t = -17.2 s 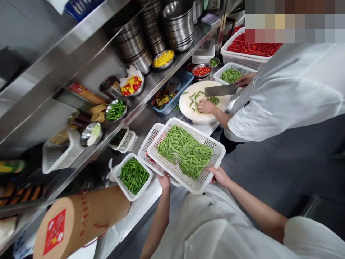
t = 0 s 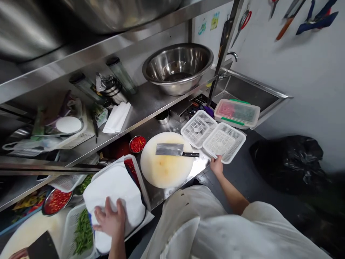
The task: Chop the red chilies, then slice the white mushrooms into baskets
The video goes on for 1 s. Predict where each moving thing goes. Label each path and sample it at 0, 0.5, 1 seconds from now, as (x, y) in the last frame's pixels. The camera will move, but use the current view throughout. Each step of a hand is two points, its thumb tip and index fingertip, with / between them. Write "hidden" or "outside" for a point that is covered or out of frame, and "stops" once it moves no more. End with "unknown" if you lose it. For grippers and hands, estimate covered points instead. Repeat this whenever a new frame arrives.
white cover cloth: (114, 200) (114, 203) (37, 203)
left hand: (118, 200)/(107, 199) (112, 205)/(92, 211) (15, 247)/(7, 249)
right hand: (213, 159)/(215, 157) (219, 164)/(219, 155) (184, 168)/(182, 165)

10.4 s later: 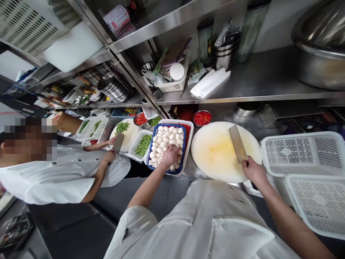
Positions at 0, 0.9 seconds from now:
left hand: (179, 155)/(180, 148) (216, 159)/(220, 154)

